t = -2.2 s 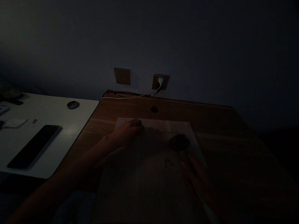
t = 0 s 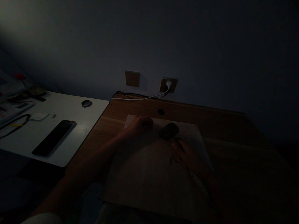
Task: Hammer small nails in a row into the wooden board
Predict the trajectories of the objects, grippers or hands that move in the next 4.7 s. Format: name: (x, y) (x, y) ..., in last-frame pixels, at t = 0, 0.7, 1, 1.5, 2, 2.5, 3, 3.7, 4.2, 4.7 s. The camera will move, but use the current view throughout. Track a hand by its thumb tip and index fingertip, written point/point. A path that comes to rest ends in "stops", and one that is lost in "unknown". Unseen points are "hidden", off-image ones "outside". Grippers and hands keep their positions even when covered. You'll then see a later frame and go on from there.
hammer with black head and pale handle: (178, 146) (170, 132) (168, 133) (179, 136) (187, 151) (187, 152) (176, 143) (161, 131) (165, 134) (180, 147)
left hand: (149, 126)/(151, 126) (149, 129)/(154, 120) (150, 129)/(154, 118) (150, 129)/(151, 123) (173, 168)/(168, 171) (166, 150)/(169, 151) (143, 126)/(146, 126) (146, 128)/(148, 116) (143, 126)/(146, 118) (171, 175)/(170, 171)
right hand: (171, 142)/(169, 144) (163, 131)/(163, 133) (162, 133)/(164, 137) (171, 136)/(173, 141) (180, 147)/(178, 149) (179, 149)/(177, 152) unknown

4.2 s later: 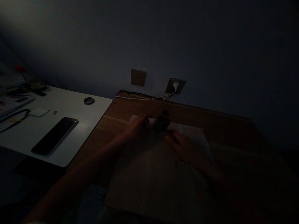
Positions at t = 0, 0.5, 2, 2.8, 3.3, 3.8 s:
hammer with black head and pale handle: (172, 138) (187, 151) (156, 132) (189, 165) (199, 171) (199, 177)
left hand: (148, 128)/(151, 119) (176, 181)/(174, 176) (145, 128)/(146, 118) (142, 129)/(145, 120) (127, 152)/(133, 142) unknown
right hand: (166, 137)/(167, 142) (179, 149)/(180, 155) (152, 132)/(153, 136) (182, 162)/(184, 159) (179, 165)/(177, 164) (187, 178)/(184, 169)

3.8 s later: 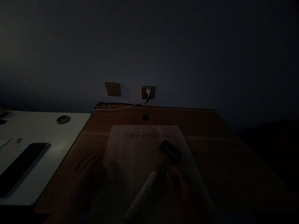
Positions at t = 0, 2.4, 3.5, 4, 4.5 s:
smartphone with white back: (21, 168) (21, 168) (21, 168) (12, 166) (13, 169)
right hand: (169, 176)/(167, 168) (185, 164)/(185, 152) (187, 158)/(187, 150) unknown

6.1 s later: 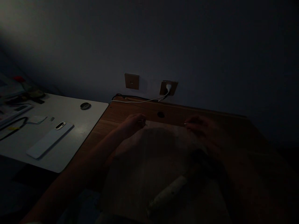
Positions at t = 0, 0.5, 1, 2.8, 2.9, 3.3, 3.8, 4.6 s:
wooden board: (160, 165) (160, 165) (160, 165) (160, 165) (160, 165) (160, 165) (160, 165) (122, 158)
left hand: (146, 118)/(145, 120) (153, 128)/(150, 128) (153, 131)/(151, 132) (159, 135)/(160, 143) (162, 138)/(160, 146) (165, 156)/(168, 156) (114, 163)/(120, 151) (81, 156)/(84, 144)
right hand: (185, 126)/(185, 125) (169, 131)/(173, 133) (172, 134)/(171, 136) (158, 144)/(154, 139) (166, 144)/(162, 139) (203, 167)/(198, 163) (216, 186)/(215, 181) (165, 173)/(165, 167)

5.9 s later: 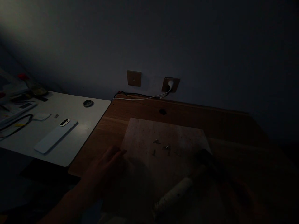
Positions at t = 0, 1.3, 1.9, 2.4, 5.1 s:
hammer with black head and pale handle: (194, 175) (211, 172) (189, 147) (191, 159) (217, 170)
left hand: (118, 163)/(127, 152) (157, 143)/(160, 141) (157, 143)/(161, 139) (155, 140)/(157, 140) (190, 139)/(192, 139)

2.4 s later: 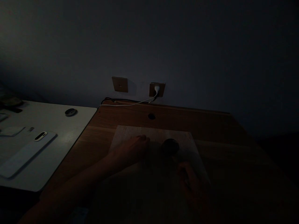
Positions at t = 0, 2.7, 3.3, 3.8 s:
hammer with black head and pale handle: (179, 166) (204, 175) (204, 164) (199, 160)
left hand: (143, 148)/(146, 148) (178, 143)/(180, 144) (178, 143)/(181, 141) (178, 144)/(184, 134)
right hand: (180, 174)/(177, 171) (203, 187)/(200, 171) (202, 166)/(201, 159) (196, 162)/(195, 155)

